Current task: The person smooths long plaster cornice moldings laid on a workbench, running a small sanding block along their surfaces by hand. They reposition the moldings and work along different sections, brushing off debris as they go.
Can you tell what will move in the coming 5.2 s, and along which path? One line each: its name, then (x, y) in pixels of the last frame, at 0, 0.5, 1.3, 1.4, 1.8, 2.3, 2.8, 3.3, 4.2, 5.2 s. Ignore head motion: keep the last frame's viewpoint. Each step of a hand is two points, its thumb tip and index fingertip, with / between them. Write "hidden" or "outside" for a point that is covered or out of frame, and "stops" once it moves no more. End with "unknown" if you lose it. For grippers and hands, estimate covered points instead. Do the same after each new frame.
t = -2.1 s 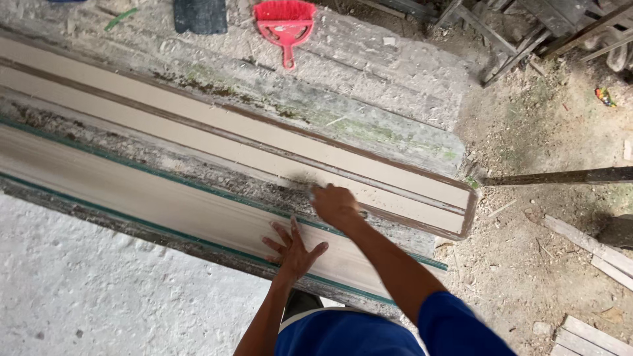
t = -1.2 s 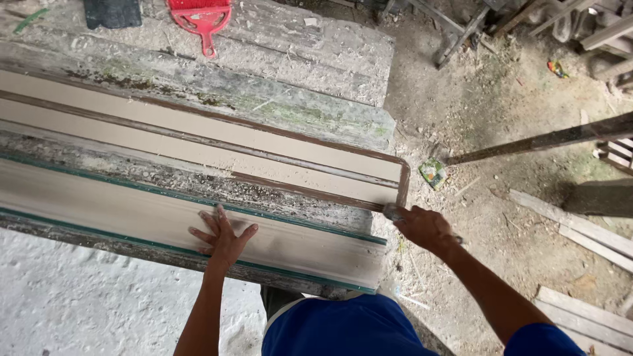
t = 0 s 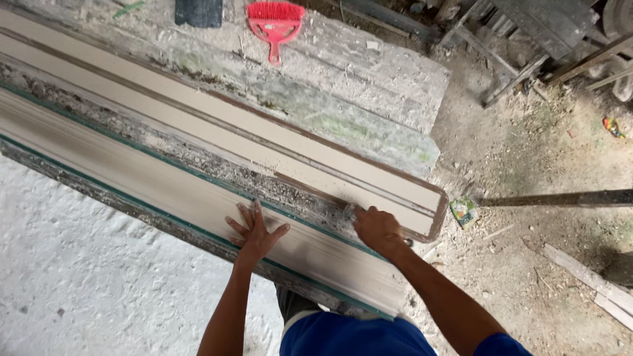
small metal hand scraper: (355, 215) (357, 209) (445, 222) (422, 212) (415, 213) (357, 191) (409, 228) (358, 193) (424, 208) (311, 162)
left hand: (288, 228)/(256, 203) (287, 233)/(257, 205) (284, 231)/(249, 208) (285, 230)/(250, 206) (281, 230)/(247, 206) (263, 229)/(243, 205) (266, 230)/(235, 210) (276, 228)/(244, 207) (287, 226)/(254, 204) (292, 230)/(261, 205)
right hand: (353, 222)/(356, 208) (356, 223)/(360, 210) (437, 226)/(428, 215) (418, 220)/(416, 206) (415, 219)/(415, 206) (354, 205)/(359, 189) (406, 240)/(412, 233) (361, 203)/(364, 191) (417, 213)/(417, 199) (316, 172)/(322, 164)

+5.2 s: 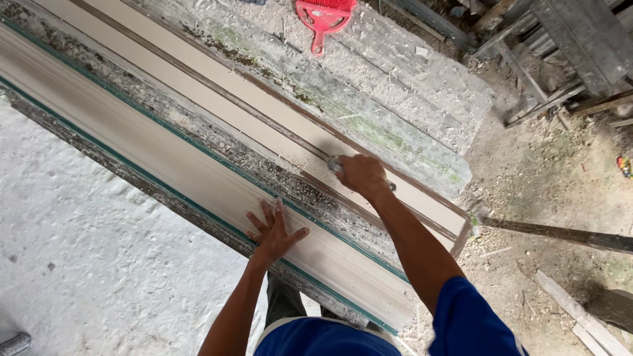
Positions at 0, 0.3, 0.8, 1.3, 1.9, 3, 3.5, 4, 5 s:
small metal hand scraper: (337, 165) (398, 206) (369, 194) (337, 170) (356, 183) (449, 242) (449, 245) (460, 218) (367, 185)
left hand: (309, 232)/(278, 201) (309, 235)/(279, 202) (305, 237)/(275, 205) (303, 232)/(272, 200) (306, 234)/(277, 202) (299, 236)/(269, 204) (292, 230)/(262, 200) (294, 231)/(264, 201) (309, 231)/(277, 200)
right hand: (342, 177)/(348, 169) (391, 211)/(394, 197) (365, 201)/(367, 189) (333, 177)/(339, 171) (352, 186)/(356, 177) (448, 246)/(447, 239) (452, 253)/(444, 237) (450, 223)/(456, 212) (364, 194)/(371, 179)

